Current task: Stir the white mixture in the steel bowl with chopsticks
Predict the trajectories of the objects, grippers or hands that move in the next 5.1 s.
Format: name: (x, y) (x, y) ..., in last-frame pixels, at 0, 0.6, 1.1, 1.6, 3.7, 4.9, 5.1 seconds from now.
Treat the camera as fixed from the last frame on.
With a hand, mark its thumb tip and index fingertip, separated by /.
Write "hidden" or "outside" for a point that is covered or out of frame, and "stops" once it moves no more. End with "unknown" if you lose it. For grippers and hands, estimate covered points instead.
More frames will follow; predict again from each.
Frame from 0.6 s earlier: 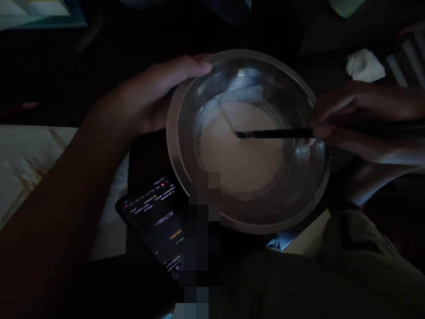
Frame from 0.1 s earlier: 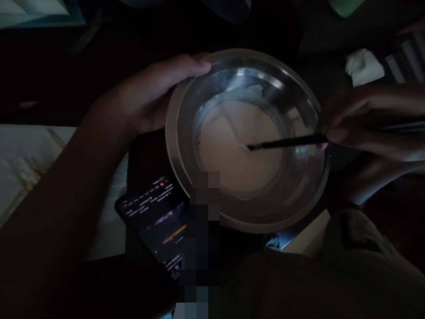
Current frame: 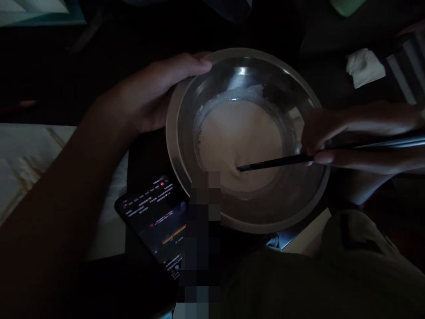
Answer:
pair of black chopsticks: (337, 153) (321, 150) (321, 148) (321, 145) hidden (343, 138) (317, 148)
right hand: (319, 161)/(310, 160) (295, 154)/(289, 152) (295, 156)/(290, 151) (297, 151)/(292, 147) unknown

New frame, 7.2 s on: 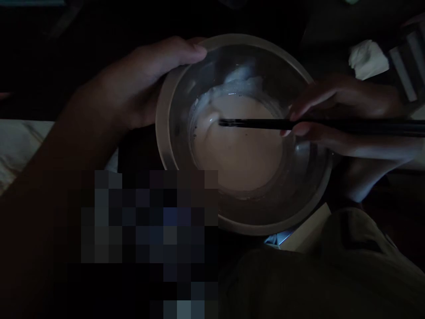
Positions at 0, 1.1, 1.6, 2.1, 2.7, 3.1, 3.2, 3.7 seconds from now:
pair of black chopsticks: (325, 127) (349, 141) (347, 141) (336, 146) (324, 152) (346, 132) (325, 148) (340, 154)
left hand: (194, 56)/(227, 65) (192, 55)/(225, 67) (191, 55)/(225, 66) (199, 56)/(229, 68) (203, 57)/(234, 61) (200, 54)/(229, 67) stops
right hand: (299, 135)/(294, 127) (330, 147)/(311, 144) (332, 144)/(311, 138) unknown

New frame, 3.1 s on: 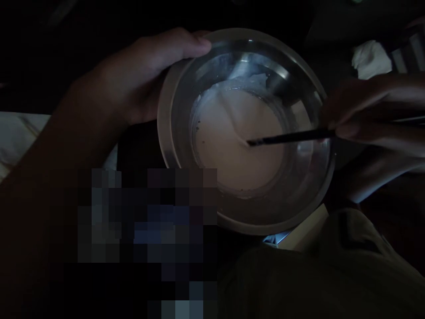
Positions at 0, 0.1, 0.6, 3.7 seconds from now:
pair of black chopsticks: (351, 131) (330, 148) (345, 154) (343, 141)
right hand: (332, 143)/(317, 131) (313, 155)/(303, 150) (315, 166)/(312, 169) (324, 151)/(312, 141)

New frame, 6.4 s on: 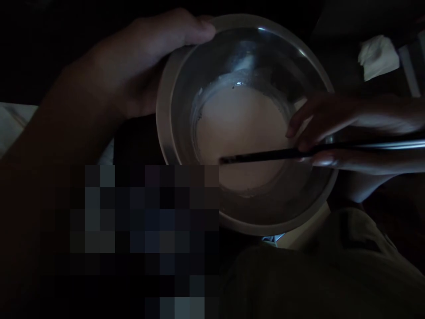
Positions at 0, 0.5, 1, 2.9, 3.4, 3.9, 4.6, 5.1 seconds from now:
pair of black chopsticks: (331, 151) (337, 149) (335, 144) (357, 121) (349, 126) (363, 131) (329, 145) (339, 145)
left hand: (209, 30)/(233, 39) (219, 35)/(241, 38) (213, 32)/(235, 35) unknown
right hand: (316, 159)/(305, 154) (323, 161)/(315, 158) (323, 149)/(314, 150) (373, 127)/(329, 96) (343, 166)/(316, 121) (348, 155)/(330, 145) (314, 149)/(304, 149) (329, 154)/(310, 146)

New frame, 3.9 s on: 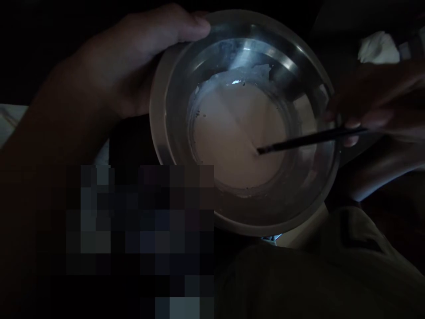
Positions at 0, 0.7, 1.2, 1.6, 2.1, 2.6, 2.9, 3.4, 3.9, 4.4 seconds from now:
pair of black chopsticks: (362, 129) (327, 144) (338, 144) (349, 114) (346, 103) (346, 105) (325, 134) (323, 137) stops
left hand: (188, 31)/(220, 48) (211, 31)/(214, 41) (210, 31)/(221, 29) (201, 28)/(224, 48) (202, 33)/(233, 53) (197, 31)/(238, 49) (191, 33)/(234, 46) (199, 32)/(235, 48) (193, 33)/(230, 48) (196, 33)/(230, 47)
right hand: (347, 154)/(329, 144) (312, 149)/(302, 148) (327, 154)/(308, 145) (329, 142)/(312, 112) (326, 138)/(314, 96) (327, 124)/(310, 104) (310, 141)/(295, 132) (314, 142)/(295, 133) (345, 140)/(322, 120) (307, 152)/(293, 144)

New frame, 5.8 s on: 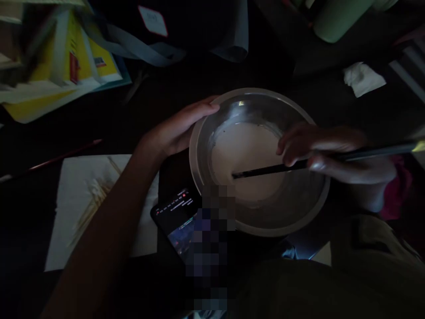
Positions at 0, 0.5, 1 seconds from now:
pair of black chopsticks: (331, 159) (334, 166) (338, 172)

